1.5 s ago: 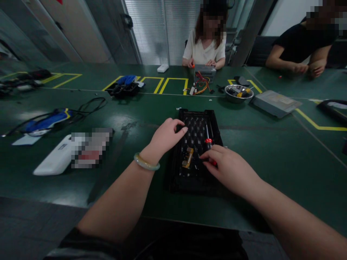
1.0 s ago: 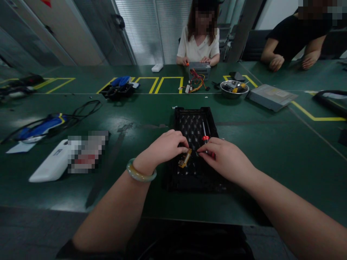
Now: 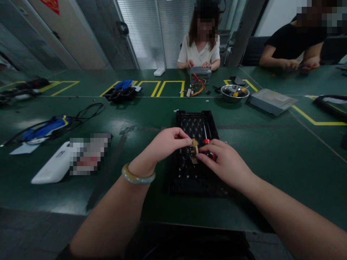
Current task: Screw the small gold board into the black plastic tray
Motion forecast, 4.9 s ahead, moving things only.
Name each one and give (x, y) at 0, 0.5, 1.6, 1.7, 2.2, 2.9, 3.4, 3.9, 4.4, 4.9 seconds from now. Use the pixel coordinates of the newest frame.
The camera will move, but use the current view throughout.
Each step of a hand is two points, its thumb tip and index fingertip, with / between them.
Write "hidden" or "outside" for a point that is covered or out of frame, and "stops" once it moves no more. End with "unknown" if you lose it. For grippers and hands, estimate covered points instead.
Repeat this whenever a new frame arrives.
small gold circuit board: (194, 150) (208, 136) (189, 189) (190, 189) (188, 190) (188, 190) (194, 191) stops
red and black screwdriver: (207, 142) (207, 142) (207, 142) (207, 142) (207, 142) (207, 142) (207, 142) (207, 142) (207, 142) (208, 149)
left hand: (192, 142)/(190, 143) (190, 126)/(191, 128) (188, 136)/(191, 132) (188, 136)/(192, 132) (188, 136)/(192, 133) (189, 137)/(192, 133) (192, 160)/(195, 159) (191, 162)/(193, 163) (185, 173)/(185, 173) (182, 183)/(181, 186)
right hand: (200, 155)/(199, 154) (210, 144)/(210, 142) (197, 187)/(196, 189) (199, 187)/(198, 189) (197, 187)/(198, 190) (197, 187)/(198, 190) (216, 157)/(201, 155) stops

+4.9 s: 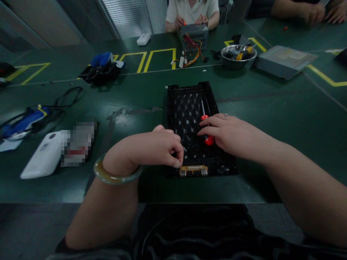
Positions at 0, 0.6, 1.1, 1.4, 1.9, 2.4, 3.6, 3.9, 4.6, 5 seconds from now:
red and black screwdriver: (207, 126) (212, 114) (239, 102) (236, 110) (239, 133) (226, 134) (228, 125) (228, 123) (236, 122) (233, 121)
right hand: (215, 135)/(200, 133) (217, 123)/(208, 105) (228, 118)/(245, 83) (215, 128)/(221, 99) (222, 158)/(225, 118) (209, 153)/(213, 127) (212, 142)/(213, 119) (215, 136)/(215, 117) (220, 138)/(221, 117) (218, 136)/(219, 119)

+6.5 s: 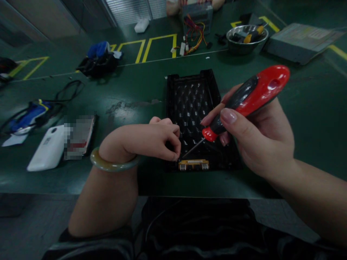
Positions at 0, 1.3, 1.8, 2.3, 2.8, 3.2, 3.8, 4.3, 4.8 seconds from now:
red and black screwdriver: (241, 103) (235, 104) (233, 107) (237, 109) (244, 109) (280, 93) (236, 120) (230, 124) (235, 118)
left hand: (177, 158)/(175, 160) (179, 150)/(179, 152) (179, 152)/(179, 154) (178, 156)/(179, 160) (177, 155)/(179, 159) (177, 151)/(180, 155) (175, 152)/(178, 158) stops
right hand: (218, 114)/(224, 101) (224, 106)/(224, 101) (220, 110)/(223, 104) (215, 124)/(223, 106) (220, 127)/(233, 101) (302, 76)/(280, 74) (219, 143)/(221, 107) (212, 146)/(215, 116) (214, 144)/(220, 111)

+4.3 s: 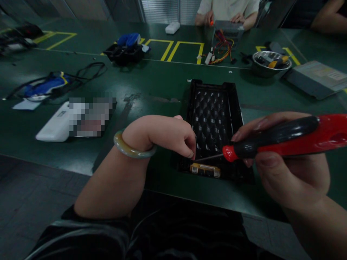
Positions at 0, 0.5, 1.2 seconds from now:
red and black screwdriver: (279, 139) (285, 134) (273, 134)
right hand: (252, 155)/(263, 128) (254, 154)/(268, 125) (236, 156)/(254, 125)

